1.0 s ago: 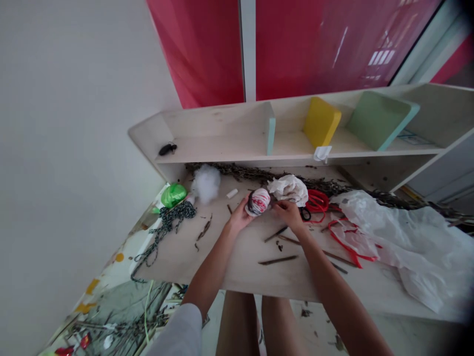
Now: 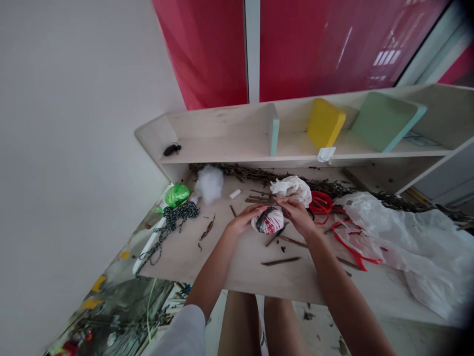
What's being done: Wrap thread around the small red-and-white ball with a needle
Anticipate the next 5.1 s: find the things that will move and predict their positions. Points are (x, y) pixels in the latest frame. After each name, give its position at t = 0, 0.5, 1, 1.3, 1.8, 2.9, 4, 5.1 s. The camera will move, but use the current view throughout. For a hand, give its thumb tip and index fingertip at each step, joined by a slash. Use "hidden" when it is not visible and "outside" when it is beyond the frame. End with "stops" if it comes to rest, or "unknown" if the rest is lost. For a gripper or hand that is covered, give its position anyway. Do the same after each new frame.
red-and-white ball wound with dark thread: (269, 220) (256, 199) (261, 204) (270, 214) (262, 204) (264, 198) stops
left hand: (265, 210)/(270, 207) (248, 193)/(249, 189) (270, 211)/(260, 194) (273, 215)/(269, 201) (252, 195)/(261, 195) (253, 193)/(261, 190) (255, 195)/(258, 188) (255, 195)/(258, 188)
right hand: (278, 200)/(277, 204) (264, 212)/(263, 214) (275, 201)/(271, 203) (287, 196)/(285, 199) (277, 201)/(275, 203) (271, 209)/(269, 209) stops

